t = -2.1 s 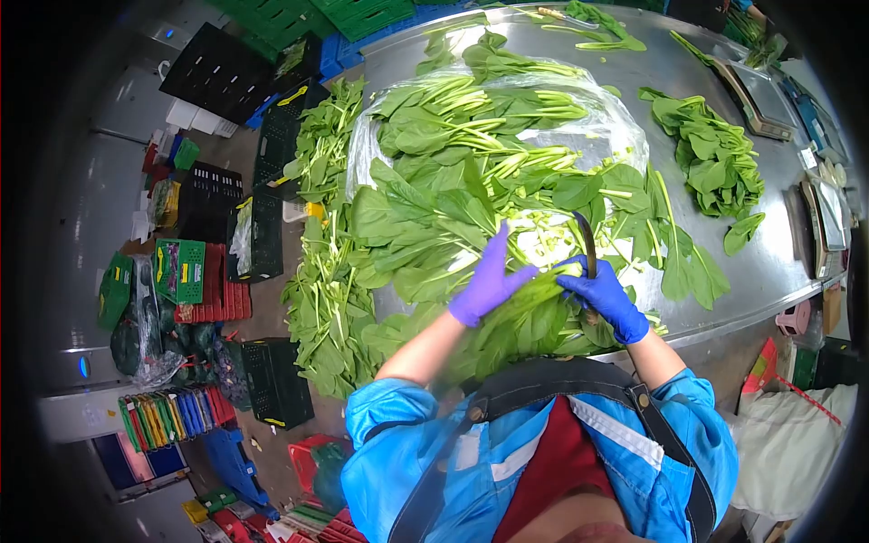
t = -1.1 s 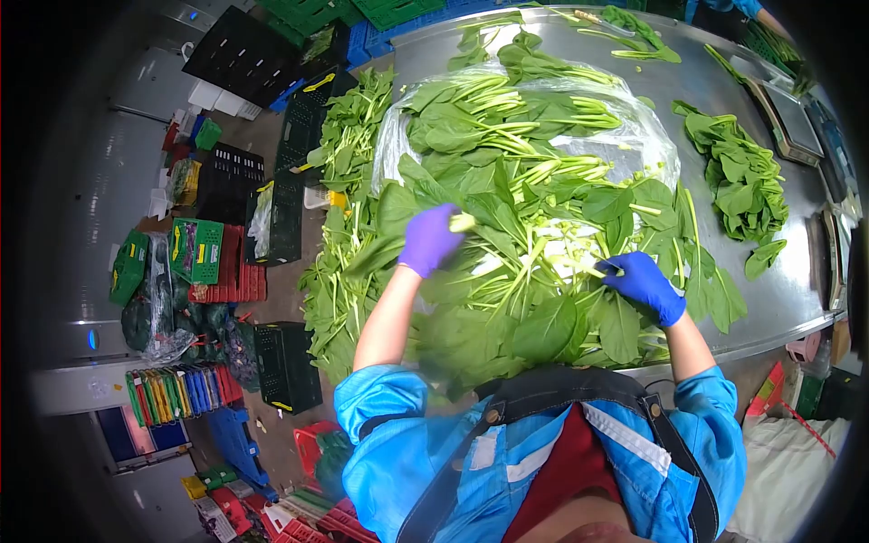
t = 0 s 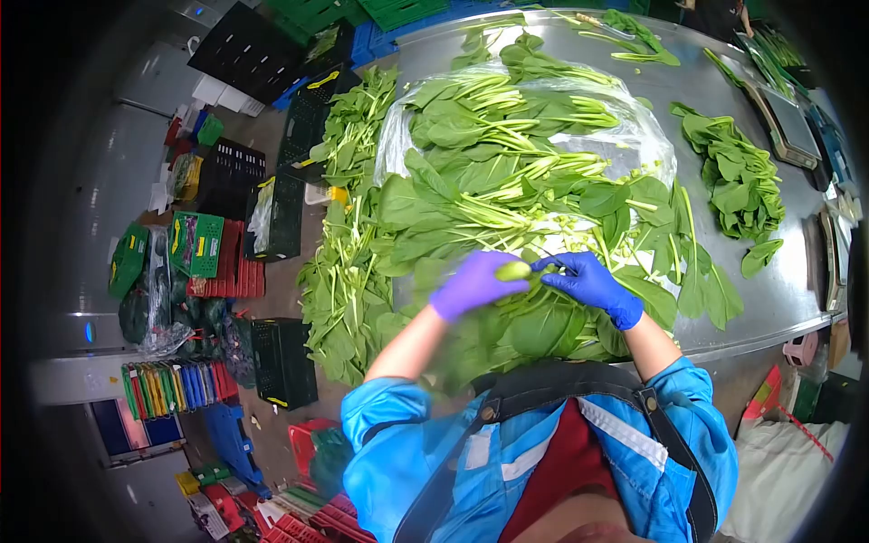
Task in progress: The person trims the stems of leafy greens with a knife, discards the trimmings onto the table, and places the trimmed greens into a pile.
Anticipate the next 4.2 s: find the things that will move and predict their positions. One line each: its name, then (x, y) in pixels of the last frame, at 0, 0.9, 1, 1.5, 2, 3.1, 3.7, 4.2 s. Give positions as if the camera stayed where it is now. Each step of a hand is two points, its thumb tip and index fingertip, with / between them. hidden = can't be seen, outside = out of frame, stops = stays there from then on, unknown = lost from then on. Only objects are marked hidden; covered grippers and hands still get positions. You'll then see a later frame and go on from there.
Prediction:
curved knife with dark blade: (562, 269) (578, 259) (563, 272) (586, 254) (574, 261) (592, 246) (590, 257) (603, 242)
bunch of leafy greens: (475, 310) (501, 315) (499, 313) (437, 227) (505, 310) (450, 211) (498, 304) (487, 295)
left hand: (525, 289)/(521, 269) (545, 300)/(545, 281) (542, 299)/(541, 286) (499, 233)/(498, 229) (547, 290)/(544, 273) (510, 226)/(510, 220) (529, 289)/(529, 275) (533, 264)/(530, 252)
right hand: (546, 280)/(540, 266) (553, 275)/(545, 268) (546, 281)/(541, 265) (572, 263)/(576, 239) (573, 265)/(565, 245) (576, 258)/(567, 251) (583, 261)/(574, 243) (570, 261)/(564, 249)

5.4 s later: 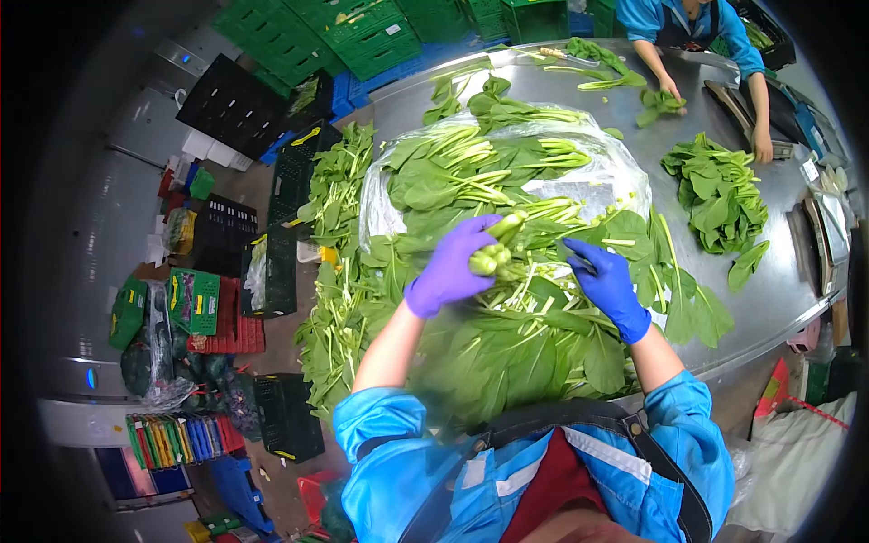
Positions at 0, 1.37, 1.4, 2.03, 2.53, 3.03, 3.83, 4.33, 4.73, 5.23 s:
curved knife with dark blade: (581, 263) (618, 204) (628, 198) hidden hidden (553, 281) (580, 291) (614, 255) (591, 291) (569, 293)
bunch of leafy greens: (475, 292) (541, 286) (543, 279) (667, 203) (707, 203) stops
bunch of leafy greens: hidden hidden hidden hidden (443, 183) (514, 323) (506, 342) (510, 254) (490, 340) (470, 339)
left hand: (494, 271)/(498, 241) (556, 261)/(567, 236) (559, 245)/(570, 223) (599, 204)/(596, 188) (499, 200)/(503, 191) (542, 301)/(536, 291) (546, 327)/(556, 309) (548, 228)/(542, 214) (532, 328)/(527, 306) (498, 299)/(495, 286)
right hand: (575, 263)/(571, 241) (588, 222)/(580, 205) (598, 207)/(585, 183) (690, 173)/(678, 174) (669, 176)/(680, 161) (552, 283)/(540, 267) (557, 322)/(544, 309) (601, 262)/(599, 244) (579, 297)/(571, 282) (555, 319)/(560, 322)

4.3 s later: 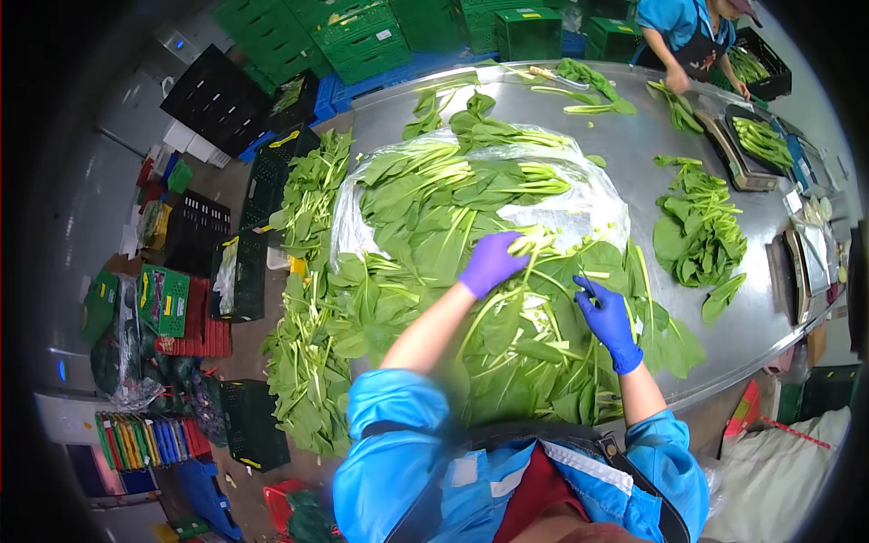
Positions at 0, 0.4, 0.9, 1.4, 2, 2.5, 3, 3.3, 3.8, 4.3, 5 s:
curved knife with dark blade: (589, 292) (562, 328) (540, 329) (522, 318) (528, 324) (510, 338) (467, 295) (496, 299) (564, 309) (530, 337) (526, 321)
bunch of leafy greens: (482, 285) (457, 379) (437, 371) (437, 360) (451, 385) (433, 385) (364, 371) (455, 378) (468, 395) (445, 409) (458, 386)
left hand: (522, 261)/(517, 246) (501, 369)/(497, 345) (468, 333)/(464, 319) (471, 332)/(469, 318) (477, 365)/(472, 346) (455, 363)/(448, 349) (373, 341)/(367, 310) (473, 361)/(481, 339) (502, 381)/(505, 357) (466, 391)/(461, 369) (476, 378)/(480, 356)
right hand: (575, 299)/(574, 280) (551, 333)/(543, 318) (524, 355)/(529, 357) (520, 317)/(513, 297) (492, 348)/(494, 332) (480, 351)/(475, 332) (484, 303)/(481, 293) (497, 338)/(489, 319) (545, 315)/(539, 302) (520, 342)/(508, 323) (507, 344)/(496, 337)

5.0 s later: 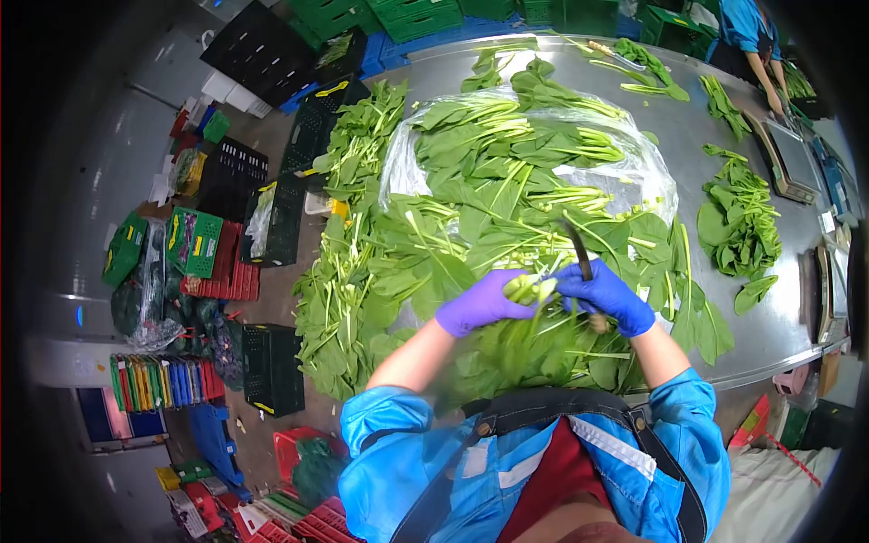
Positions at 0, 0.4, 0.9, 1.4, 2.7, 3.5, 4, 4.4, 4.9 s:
curved knife with dark blade: (584, 265) (608, 190) (600, 190) (601, 219) (661, 220) (604, 204) (636, 209) (580, 271) (593, 261)
bunch of leafy greens: (511, 323) (483, 283) (524, 295) (487, 308) (458, 302) (491, 254) (507, 300) (541, 327) (524, 335)
left hand: (532, 315)/(537, 294) (512, 265)/(518, 226) (554, 276)/(565, 252) (514, 292)/(521, 260) (478, 260)/(477, 240) (442, 220)/(442, 186) (526, 303)/(545, 239) (549, 336)/(564, 287) (520, 337)/(546, 291)
right hand: (564, 285)/(553, 278) (599, 196)/(603, 182) (604, 215)/(598, 188) (587, 233)/(587, 210) (613, 239)/(615, 241) (587, 210)/(592, 194) (588, 236)/(589, 218) (595, 279)/(579, 252) (574, 288)/(558, 266)

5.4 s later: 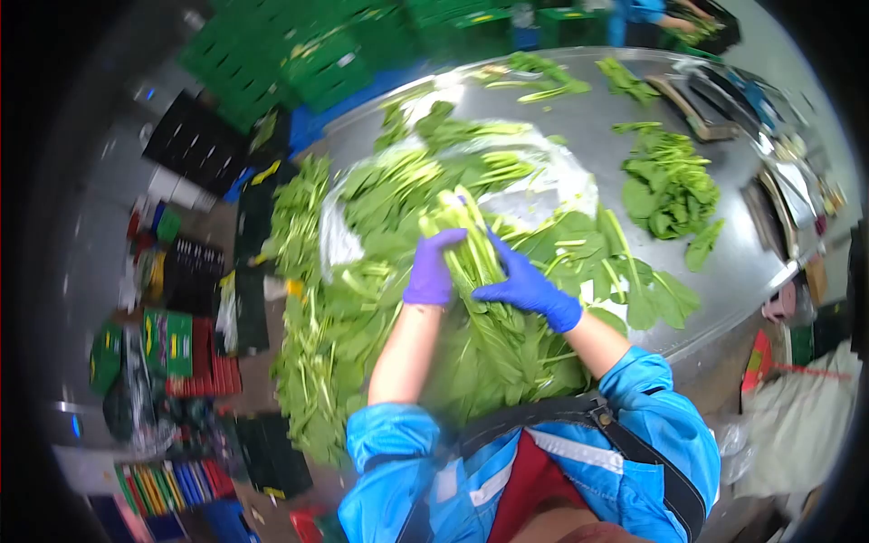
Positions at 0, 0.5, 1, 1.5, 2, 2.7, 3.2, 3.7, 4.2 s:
curved knife with dark blade: hidden hidden hidden (527, 253) (500, 296) (509, 303) (538, 271) (477, 280) (492, 284)
bunch of leafy greens: (489, 292) (655, 181) (653, 174) stops
bunch of leafy greens: hidden hidden (437, 252) (453, 274) (450, 355) (453, 361) (426, 268) (427, 354) (434, 356)
left hand: (470, 244)/(487, 214) (554, 210)/(542, 188) (512, 225)/(511, 209) (473, 247)/(473, 236) (488, 333)/(478, 322) (482, 344)/(478, 344) (455, 245)/(454, 240) (452, 323)/(453, 300) (458, 333)/(454, 317)
right hand: (475, 293)/(479, 227) (659, 165)/(654, 164) (584, 202)/(588, 185) (524, 254)/(513, 230) (484, 320)/(478, 302) (503, 336)/(482, 323) (527, 279)/(524, 261) (481, 284)/(472, 274) (469, 315)/(462, 298)

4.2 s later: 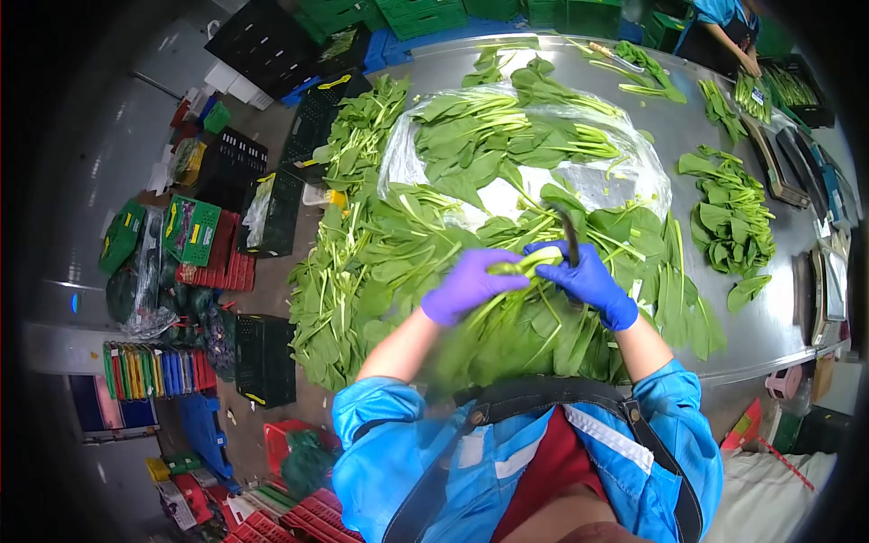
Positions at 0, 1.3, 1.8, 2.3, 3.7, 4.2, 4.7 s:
curved knife with dark blade: (572, 247) (611, 142) (607, 186) (571, 238) (595, 153) (610, 212) (611, 228)
bunch of leafy greens: (492, 301) (493, 224) (533, 243) (520, 278) (501, 223) (540, 258) (533, 279)
left hand: (525, 285)/(522, 268) (491, 186)/(499, 179) (554, 211)/(571, 180) (552, 254)/(547, 239) (528, 209)/(528, 195) (566, 254)/(572, 224) (549, 287)/(554, 266)
right hand: (540, 271)/(536, 252) (609, 157)/(614, 139) (587, 205)/(589, 196) (577, 238)/(568, 212) (587, 162)/(594, 155) (605, 214)/(599, 183) (577, 245)/(569, 217)

